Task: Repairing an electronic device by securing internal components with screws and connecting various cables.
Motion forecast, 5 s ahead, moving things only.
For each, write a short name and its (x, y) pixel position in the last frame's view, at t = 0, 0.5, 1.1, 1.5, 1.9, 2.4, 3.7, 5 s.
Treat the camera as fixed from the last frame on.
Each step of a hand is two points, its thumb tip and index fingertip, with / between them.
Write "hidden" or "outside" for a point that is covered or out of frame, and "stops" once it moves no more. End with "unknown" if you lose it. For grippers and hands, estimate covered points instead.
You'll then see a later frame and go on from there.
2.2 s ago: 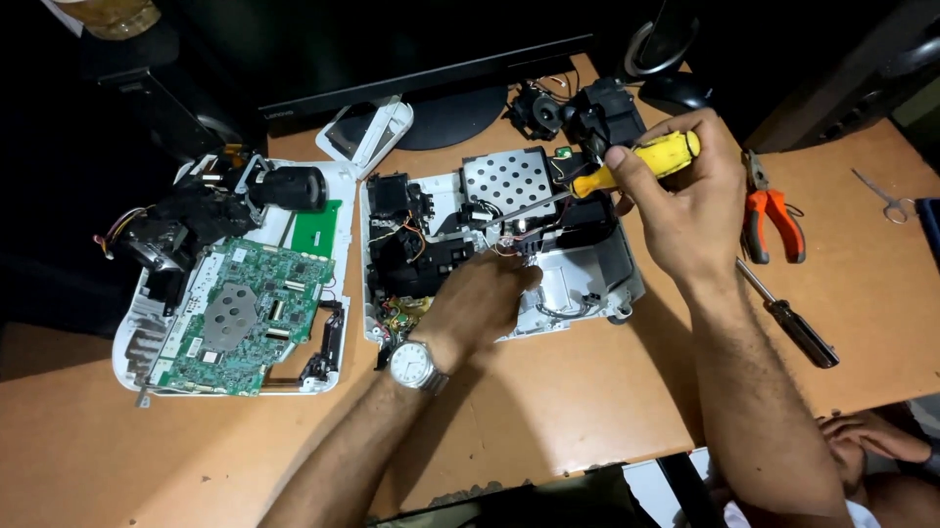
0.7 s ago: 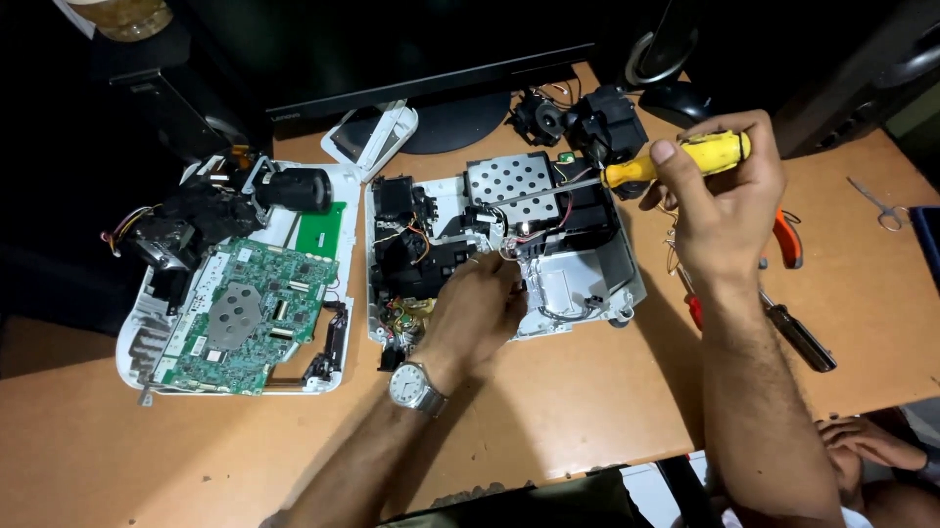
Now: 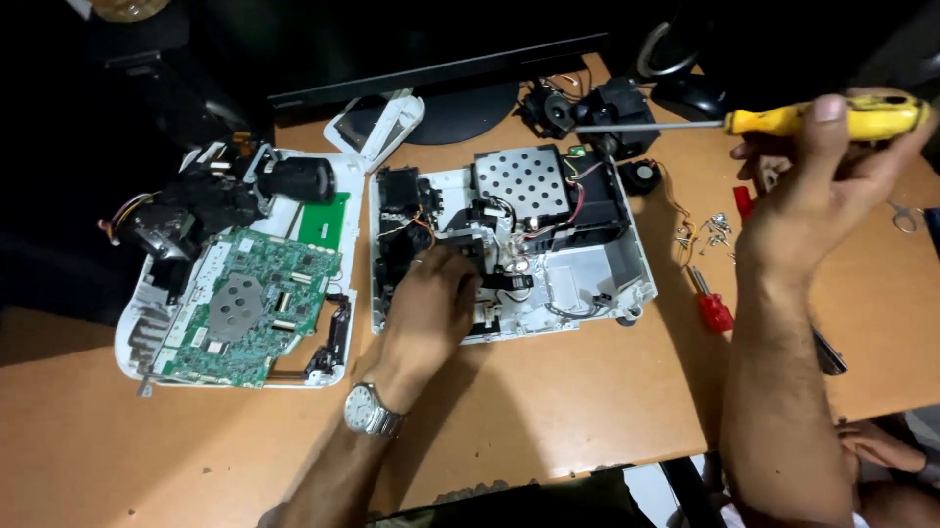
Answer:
yellow-handled screwdriver: (758, 122) (759, 142) (830, 161) (828, 152) (833, 157) (821, 157) (827, 154) (849, 152)
left hand: (471, 280)/(474, 285) (470, 292)/(495, 269) (453, 300)/(497, 267) (462, 304)/(482, 273) (454, 303)/(489, 278) (460, 303)/(491, 279) (459, 305)/(491, 282) (499, 288)/(525, 264)
right hand: (831, 101)/(859, 96) (850, 120)/(846, 117) (884, 109)/(912, 95) (856, 95)/(880, 100) (854, 97)/(880, 105) (835, 103)/(863, 106) (855, 95)/(878, 93) outside

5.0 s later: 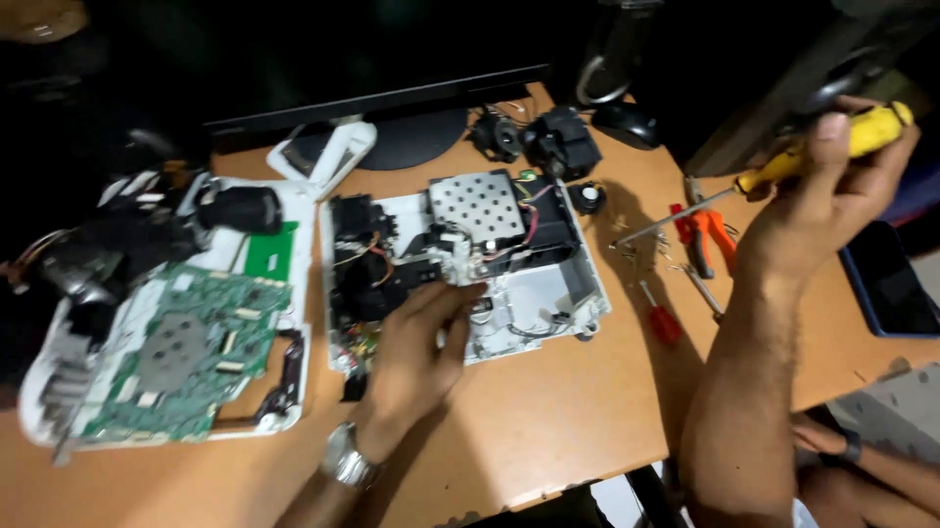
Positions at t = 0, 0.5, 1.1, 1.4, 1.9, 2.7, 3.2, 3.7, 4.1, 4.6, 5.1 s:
yellow-handled screwdriver: (767, 175) (613, 197) (587, 195) (585, 191) (534, 163) (466, 119) (428, 148) (425, 160) (423, 163) (415, 169) (412, 151)
small metal screw: (613, 245) (478, 285) (452, 283) (442, 281) (383, 270) (368, 261) (398, 241) (403, 253) (406, 253) (405, 253) hidden
left hand: (461, 314)/(485, 288) (468, 293)/(488, 270) (454, 291)/(464, 268) (445, 288)/(453, 264) (394, 277)/(402, 248) (371, 272)/(382, 238) (315, 253)/(332, 220) (320, 252)/(344, 230) (324, 254)/(348, 231) (317, 248)/(335, 225) (433, 167)/(415, 136)
right hand: (837, 123)/(842, 119) (664, 139)/(675, 124) (640, 131)/(647, 114) (642, 129)/(649, 120) (576, 95)/(600, 85) (407, 186)/(415, 172) (402, 193)/(417, 163) (402, 202)/(417, 175) (401, 205)/(415, 178) (398, 213)/(409, 202) (397, 200)/(419, 204)

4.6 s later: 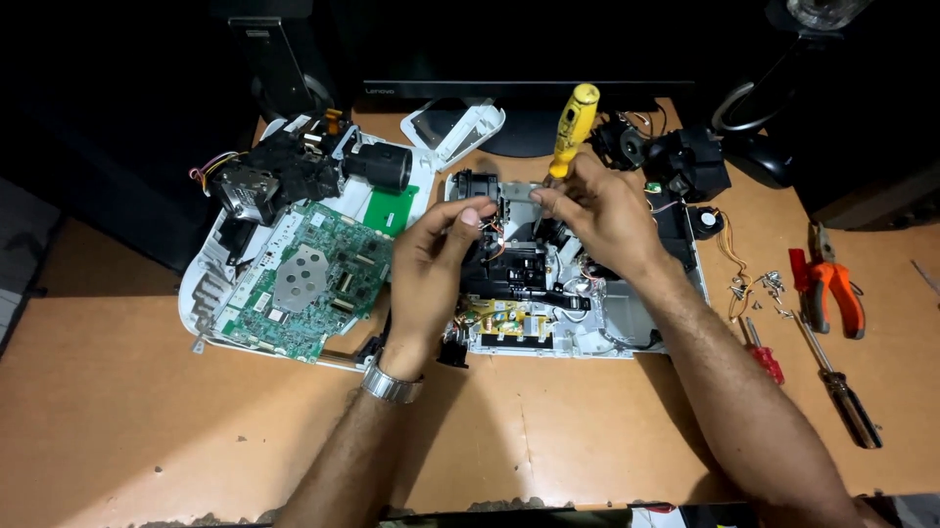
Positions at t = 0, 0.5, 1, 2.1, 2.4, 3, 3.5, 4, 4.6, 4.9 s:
yellow-handled screwdriver: (562, 158) (569, 140) (590, 149) (559, 156) (560, 158) (561, 155) (573, 162) (553, 152) (571, 160) (636, 144)
left hand: (470, 213)/(487, 195) (595, 159)/(580, 126) (593, 174)/(601, 145) (462, 240)/(460, 217) (457, 243)/(457, 218) stops
right hand: (534, 197)/(548, 189) (535, 184)/(553, 193) (604, 164)/(577, 91) (568, 165)/(556, 115) (575, 165)/(553, 125) (565, 177)/(541, 121) (544, 141)/(628, 134) (559, 163)/(550, 130) (547, 161)/(586, 129) (632, 122)/(665, 122)

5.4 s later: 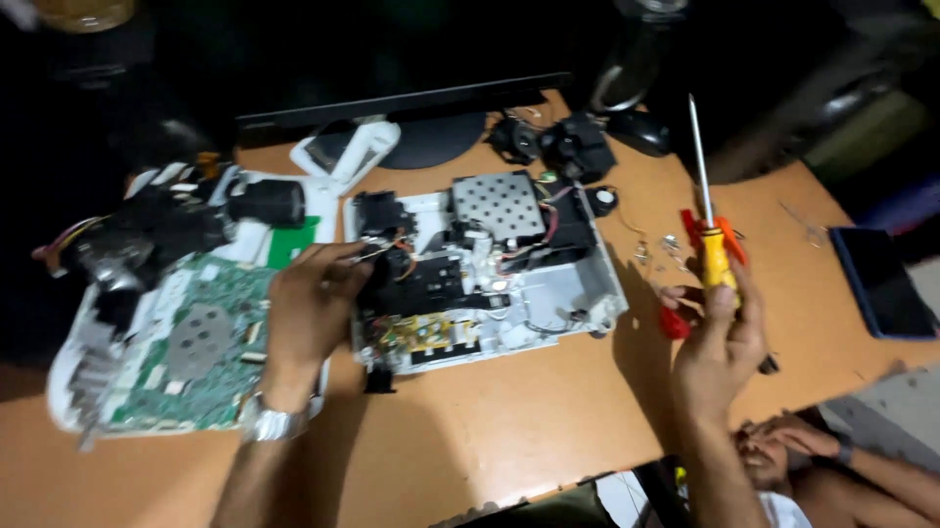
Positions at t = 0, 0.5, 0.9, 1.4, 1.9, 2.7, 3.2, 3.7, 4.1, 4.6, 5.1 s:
yellow-handled screwdriver: (712, 246) (651, 277) (629, 279) hidden hidden hidden hidden hidden hidden (604, 316) (604, 316)
black power socket with wires: (379, 381) (379, 381) (379, 381) (379, 381) (379, 381) (379, 381) (379, 381) (379, 381) (379, 381) (383, 379) (387, 361)
left hand: (366, 267)/(364, 250) (367, 271)/(363, 244) (367, 268)/(364, 242) (364, 252)/(365, 239) (431, 254)/(385, 234) (371, 244)/(379, 240) (344, 268)/(377, 228) (331, 288)/(359, 251) (350, 306)/(357, 299) (355, 323)/(363, 311) (355, 329)/(360, 319)
right hand: (723, 289)/(730, 255) (647, 310)/(662, 282) (625, 314)/(636, 285) (646, 314)/(641, 271) (565, 205)/(546, 177) (569, 219)/(566, 193) (571, 222)/(568, 192) (569, 219)/(569, 190) (570, 220)/(561, 206) (382, 330)/(371, 318) (392, 322)/(385, 318)

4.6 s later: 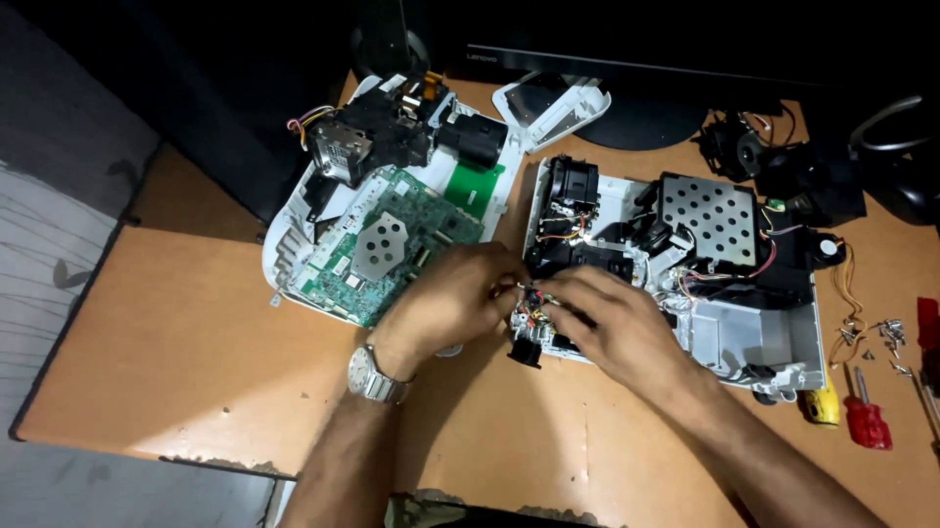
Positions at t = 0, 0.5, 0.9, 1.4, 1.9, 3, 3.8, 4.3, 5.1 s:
black power socket with wires: (526, 352) (534, 335) (548, 332) (552, 333) (549, 330) hidden (558, 328) stops
right hand: (546, 305)/(539, 289) (553, 300)/(546, 293) (554, 290)/(548, 277) (558, 305)/(563, 299) (547, 350)/(534, 304) (543, 346)/(529, 315) (554, 292)/(541, 270) (546, 283)/(538, 279) (539, 291)/(529, 276)

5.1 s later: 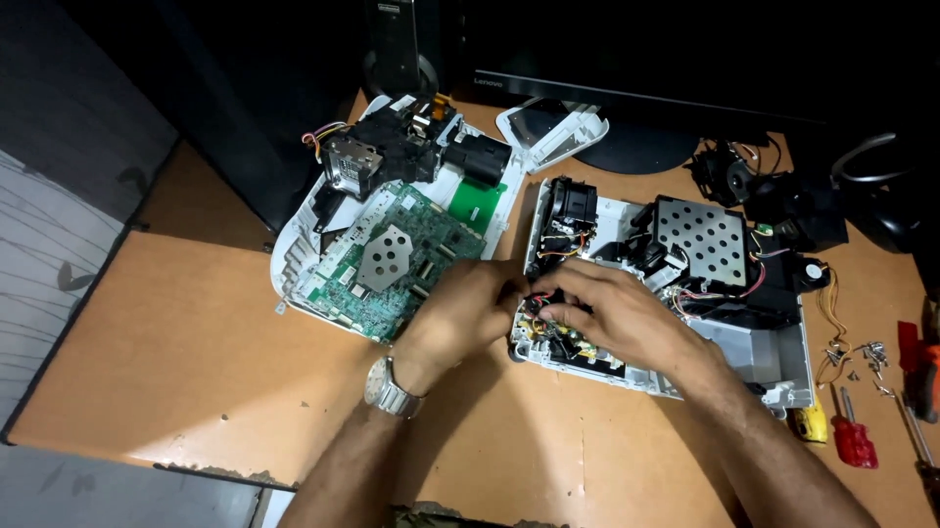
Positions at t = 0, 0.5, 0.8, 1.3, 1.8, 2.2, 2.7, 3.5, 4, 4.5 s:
right hand: (542, 307)/(531, 293) (540, 305)/(538, 298) (538, 312)/(533, 299) (542, 311)/(545, 300) (545, 301)/(547, 294) (540, 320)/(539, 301) (556, 310)/(547, 295) (551, 296)/(541, 289) (554, 298)/(543, 291) (555, 306)/(552, 298)

